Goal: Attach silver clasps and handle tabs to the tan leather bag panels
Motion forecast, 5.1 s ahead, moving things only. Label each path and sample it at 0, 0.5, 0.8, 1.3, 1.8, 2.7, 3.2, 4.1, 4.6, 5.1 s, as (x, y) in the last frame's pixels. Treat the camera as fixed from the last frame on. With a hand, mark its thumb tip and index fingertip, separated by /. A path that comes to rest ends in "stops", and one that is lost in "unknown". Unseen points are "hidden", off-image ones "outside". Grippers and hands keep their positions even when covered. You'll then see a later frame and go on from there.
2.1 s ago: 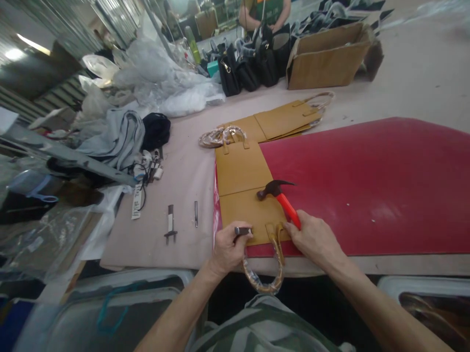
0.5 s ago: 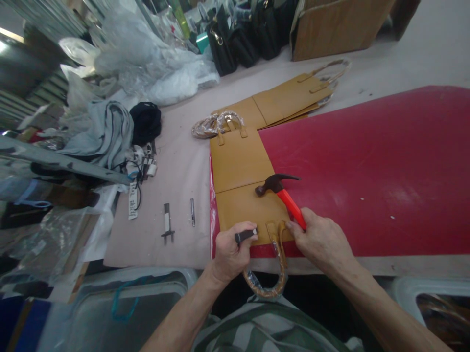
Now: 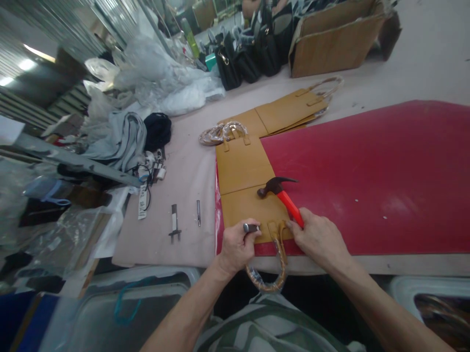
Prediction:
claw hammer with red handle: (295, 215) (306, 209) (320, 222) (310, 256) hidden (290, 210) stops
flat dark metal chisel: (250, 229) (254, 224) (255, 225) (256, 226) (256, 220) (225, 203) (199, 200) (200, 209) stops
thin silver hole punch: (198, 212) (198, 212) (198, 212) (198, 212) (198, 212) (198, 212) (196, 210) (190, 206) (241, 218) (245, 220)
left hand: (256, 229)/(260, 225) (256, 230)/(261, 227) (256, 231)/(261, 229) (257, 230)/(261, 229) (257, 230)/(261, 228) (231, 207)/(234, 205) (200, 209)/(201, 211) (193, 210)/(191, 214) (245, 214)/(244, 218) (246, 218)/(248, 221)
right hand: (292, 220)/(297, 222) (301, 210)/(313, 227) (312, 226)/(331, 247) (323, 268)/(341, 286) (356, 283)/(369, 290) (287, 216)/(292, 220) stops

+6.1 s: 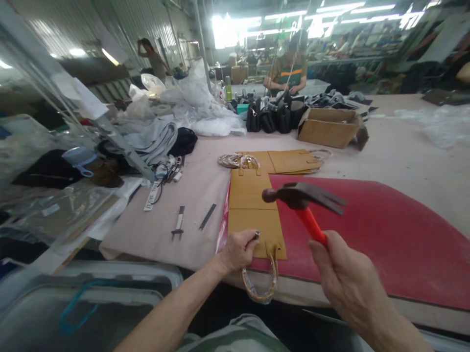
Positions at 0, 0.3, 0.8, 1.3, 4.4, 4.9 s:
claw hammer with red handle: (317, 233) (331, 230) (295, 258) (316, 233) (319, 243) (319, 243)
thin silver hole punch: (256, 235) (256, 235) (254, 239) (257, 235) (187, 206) (187, 209)
left hand: (254, 241)/(257, 245) (254, 242)/(258, 244) (255, 242)/(258, 245) (258, 241)/(258, 244) (191, 214)/(196, 211) (240, 171)/(243, 168)
right hand: (307, 244)/(314, 259) (313, 251)/(317, 264) (304, 260)/(309, 275) (311, 241)/(310, 241) (270, 239)/(270, 228) unknown

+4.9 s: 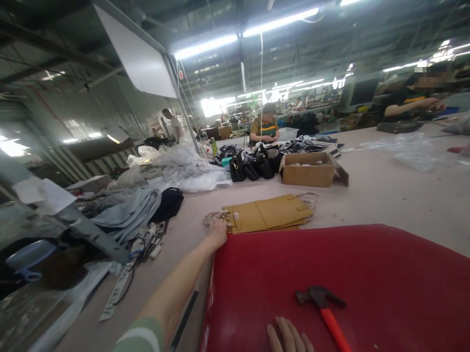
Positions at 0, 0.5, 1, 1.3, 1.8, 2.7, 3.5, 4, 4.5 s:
tan leather bag panel with silver clasp: (261, 213) (256, 216) (247, 271) (244, 284) (241, 291) (237, 304) (237, 304) (236, 314) (232, 313)
two-pronged metal punch: (138, 339) (138, 339) (138, 339) (138, 339) (138, 339) (139, 331) outside (196, 351) (196, 351)
left hand: (225, 231)/(229, 227) (221, 238)/(224, 237) outside outside outside (146, 344)/(135, 351) outside outside outside

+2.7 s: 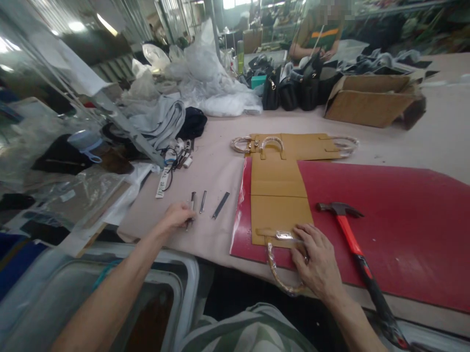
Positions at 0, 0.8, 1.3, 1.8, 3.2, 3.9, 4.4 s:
two-pronged metal punch: (192, 207) (242, 222) (242, 221) (243, 220) (241, 217) (236, 215) (235, 220)
left hand: (197, 216)/(191, 217) (254, 230)/(253, 225) (253, 227)/(253, 225) (253, 225)/(255, 225) (251, 223)/(252, 224) (246, 218)/(248, 219) (244, 227)/(246, 225)
right hand: (296, 247)/(293, 231) (317, 273)/(323, 261) (293, 283)/(289, 272) (261, 251)/(260, 250) (261, 253)/(259, 265) (262, 246)/(257, 264) (260, 251)/(256, 268)

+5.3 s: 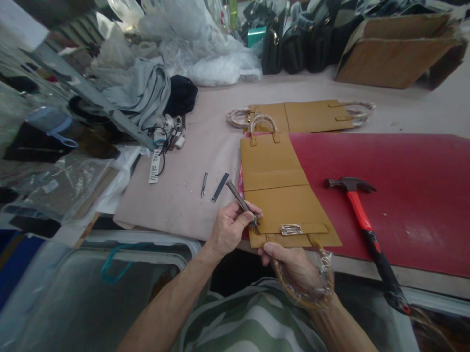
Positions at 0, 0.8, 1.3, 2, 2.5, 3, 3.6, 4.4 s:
claw hammer with red handle: (364, 223) (364, 223) (364, 223) (364, 223) (398, 221) outside (381, 233) (394, 233)
tan leather bag panel with silver clasp: (275, 187) (274, 182) (276, 174) stops
two-pronged metal punch: (242, 203) (243, 203) (254, 200) (262, 209) (265, 206) (265, 205) (264, 208) (252, 207)
left hand: (256, 210)/(257, 210) (253, 212)/(257, 210) (258, 210)/(264, 206) (262, 217)/(269, 213) (262, 217)/(268, 215) (263, 217)/(268, 215) (262, 217)/(270, 214) (260, 214)/(263, 210)
right hand: (265, 242)/(265, 256) (262, 234)/(260, 247) (268, 229)/(264, 232) (365, 253)/(370, 246) (390, 226)/(385, 241) (407, 266)/(405, 275) (374, 250)/(384, 261) (310, 219)/(316, 216)

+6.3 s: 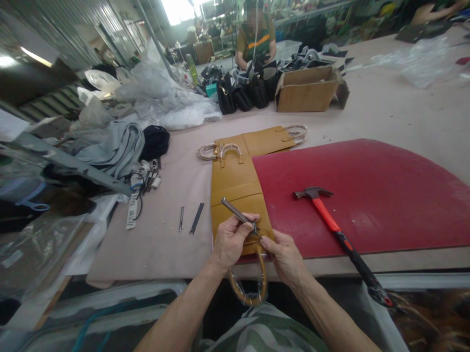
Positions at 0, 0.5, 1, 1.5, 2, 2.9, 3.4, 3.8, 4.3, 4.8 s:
claw hammer with red handle: (332, 225) (332, 225) (332, 225) (332, 225) (332, 225) (319, 254) (453, 237) (327, 221) stops
two-pronged metal punch: (239, 215) (240, 214) (243, 217) (253, 223) (261, 231) (263, 232) (263, 228) (264, 232) (262, 236) (173, 211)
left hand: (253, 222)/(255, 220) (253, 221)/(255, 220) (254, 226)/(257, 223) (258, 234)/(263, 230) (263, 241)/(268, 235) (262, 240)/(266, 241) (263, 241)/(267, 242) (263, 242)/(268, 239) (265, 242)/(271, 234) (181, 214)/(181, 224)
right hand: (259, 237)/(257, 238) (261, 248)/(259, 252) (262, 248)/(262, 251) (264, 256)/(262, 256) (321, 246)/(322, 239) (328, 262)/(348, 274) (365, 256)/(368, 267) (324, 227)/(334, 239) (270, 243)/(266, 236) (267, 246)/(266, 236)

